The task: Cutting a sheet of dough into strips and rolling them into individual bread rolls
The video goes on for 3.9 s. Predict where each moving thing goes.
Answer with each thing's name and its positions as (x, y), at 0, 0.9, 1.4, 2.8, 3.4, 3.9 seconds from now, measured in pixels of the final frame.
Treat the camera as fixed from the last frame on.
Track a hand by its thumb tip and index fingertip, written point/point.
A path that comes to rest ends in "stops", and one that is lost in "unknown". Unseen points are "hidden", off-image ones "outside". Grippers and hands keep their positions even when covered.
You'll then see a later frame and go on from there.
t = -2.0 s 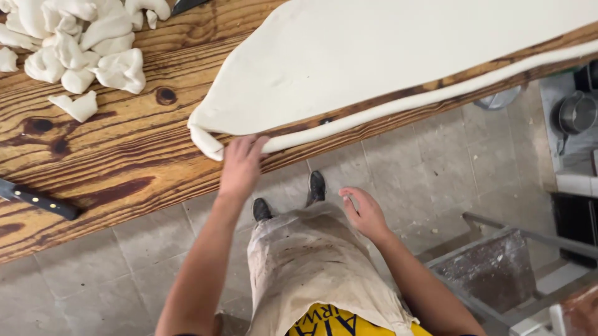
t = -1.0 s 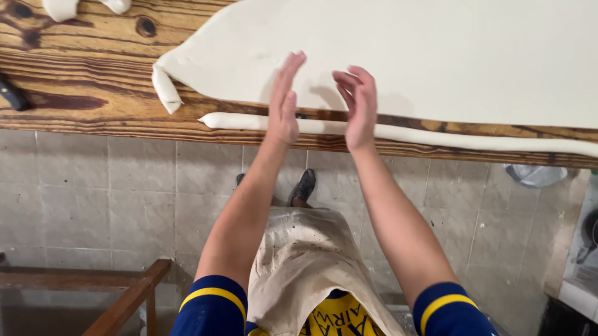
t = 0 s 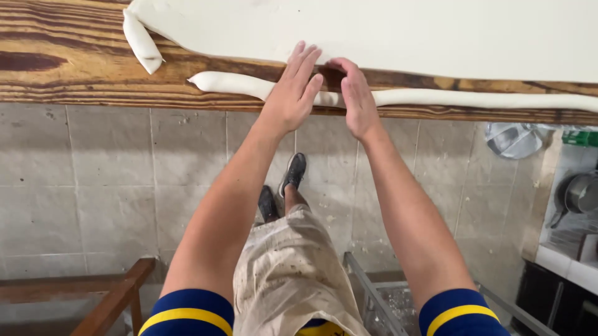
long dough rope: (402, 96) (432, 104) (438, 98) (399, 86) (403, 88) (393, 77)
left hand: (319, 76)/(320, 52) (326, 97)/(322, 63) (248, 104)/(254, 81) (291, 60)/(296, 34) (302, 45)/(295, 1) (307, 76)/(289, 21)
right hand: (345, 78)/(332, 62) (324, 112)/(326, 81) (365, 102)/(368, 85) (343, 62)/(338, 37) (333, 56)/(345, 18) (339, 87)/(346, 47)

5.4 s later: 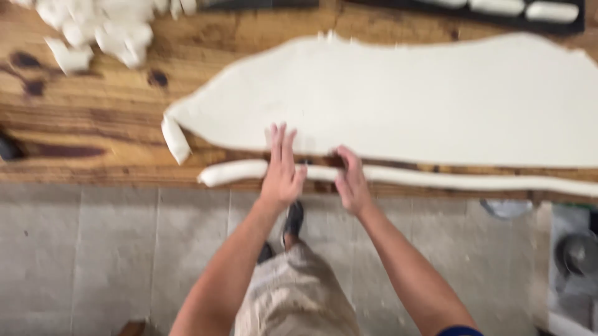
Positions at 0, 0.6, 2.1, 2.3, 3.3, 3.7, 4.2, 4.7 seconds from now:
long dough rope: (402, 176) (476, 205) (418, 196) (424, 196) (423, 190) (423, 190) (485, 195) (552, 194)
short dough roll: hidden hidden (239, 163) (242, 162) (227, 164) (225, 166) (215, 168) (215, 168)
left hand: (306, 167)/(294, 131) (301, 168)/(296, 144) (261, 181)/(250, 154) (249, 176)/(247, 159) (197, 191)/(175, 167) (228, 200)/(205, 175) (356, 198)/(360, 173) (349, 171)/(348, 169)
right hand: (339, 176)/(340, 151) (332, 185)/(333, 164) (365, 202)/(367, 183) (373, 253)/(373, 237) (239, 192)/(249, 156) (278, 219)/(277, 190) (444, 249)/(455, 231) (474, 246)/(475, 227)

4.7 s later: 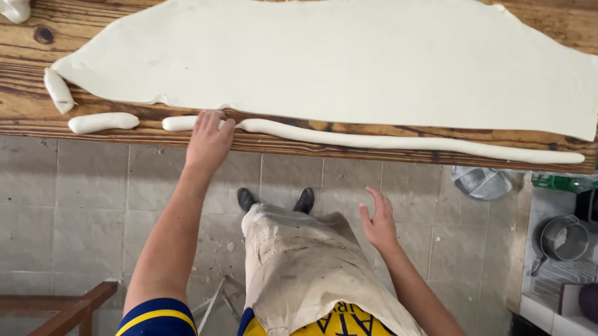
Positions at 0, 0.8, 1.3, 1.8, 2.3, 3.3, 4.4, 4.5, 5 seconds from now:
long dough rope: (392, 143) (409, 139) (407, 132) (409, 120) (417, 132) (403, 131) (410, 159) (412, 164) (403, 148)
left hand: (233, 129)/(231, 126) (261, 150)/(258, 135) (263, 144)/(260, 128) (278, 122)/(287, 104) (342, 117)/(351, 101) (355, 134)/(353, 107) (355, 128)/(353, 107) (353, 135)/(348, 116) (358, 124)/(354, 92)
right hand: (362, 207)/(367, 188) (345, 147)/(345, 135) (357, 150)/(360, 134) (362, 127)/(357, 116) (406, 108)/(394, 93) (375, 129)/(376, 105) (381, 122)/(386, 99) (379, 137)/(384, 112) (372, 127)/(381, 100)

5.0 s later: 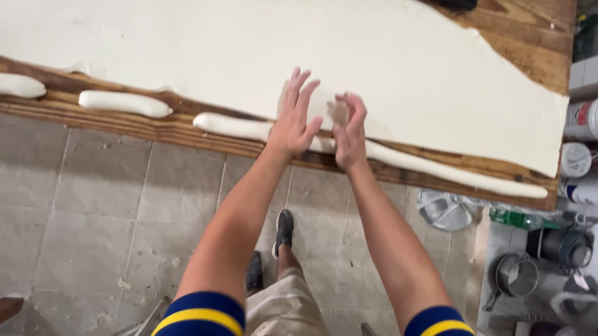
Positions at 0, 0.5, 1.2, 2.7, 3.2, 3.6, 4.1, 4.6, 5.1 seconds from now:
long dough rope: (369, 149) (378, 155) (382, 149) (382, 150) (373, 135) (364, 135) (370, 132) (393, 144) (390, 151)
left hand: (321, 120)/(318, 82) (314, 141)/(306, 109) (311, 139)/(307, 114) (302, 136)/(302, 114) (303, 122)/(305, 98) (301, 127)/(303, 104) (298, 108)/(298, 80) (320, 117)/(307, 100) (318, 129)/(294, 104)
right hand: (337, 126)/(349, 96) (343, 144)/(352, 117) (345, 145)/(351, 119) (338, 152)/(340, 128) (338, 122)/(341, 102) (334, 127)/(340, 107) (347, 120)/(346, 103) (414, 160)/(410, 142) (433, 181)/(420, 165)

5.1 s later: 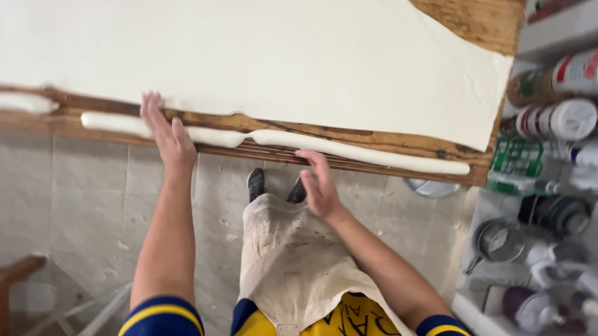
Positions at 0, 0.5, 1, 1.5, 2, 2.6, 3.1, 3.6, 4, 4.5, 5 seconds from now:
long dough rope: (276, 137) (265, 134) (262, 130) (358, 148) (364, 160) (369, 147) (370, 146) (367, 159) (370, 149) (364, 158) (363, 144)
short dough roll: hidden (114, 118) (105, 119) (132, 125) stops
left hand: (176, 121)/(161, 95) (152, 122)/(152, 97) (110, 118)/(111, 82) (283, 140)/(308, 116) (343, 133)/(347, 115) (357, 118)/(363, 95) (353, 147)/(357, 111) (350, 148)/(348, 125) (354, 144)/(355, 105) (349, 148)/(349, 129) (360, 120)/(360, 94)
right hand: (301, 170)/(297, 153) (225, 133)/(225, 116) (211, 136)/(220, 115) (359, 151)/(351, 141) (373, 143)/(364, 126) (387, 120)/(391, 98) (377, 141)/(378, 113) (367, 146)/(379, 124) (370, 145)/(384, 111) (369, 157)/(380, 131) (370, 130)/(380, 104)

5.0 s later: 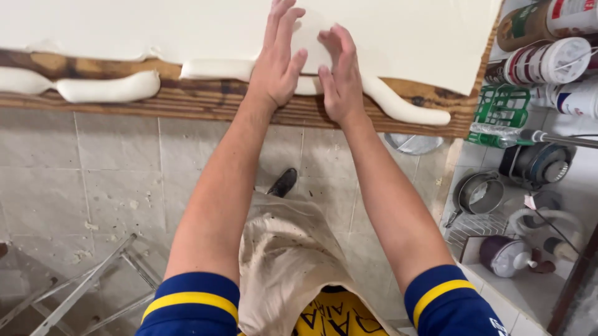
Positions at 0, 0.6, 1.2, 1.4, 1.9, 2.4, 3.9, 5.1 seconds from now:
long dough rope: (314, 85) (317, 87) (315, 91) (311, 93) (320, 94) (325, 89) (323, 93) (344, 87)
left hand: (304, 49)/(307, 14) (301, 68)/(297, 20) (241, 94)/(237, 66) (218, 89)/(226, 78) (288, 60)/(301, 35) (302, 71)/(307, 39) (298, 75)/(293, 23) (302, 79)/(299, 36)
right hand: (323, 65)/(334, 28) (327, 95)/(336, 58) (376, 111)/(394, 88) (395, 115)/(402, 96) (373, 56)/(363, 41) (346, 69)/(338, 42) (335, 79)/(345, 40) (347, 80)/(346, 52)

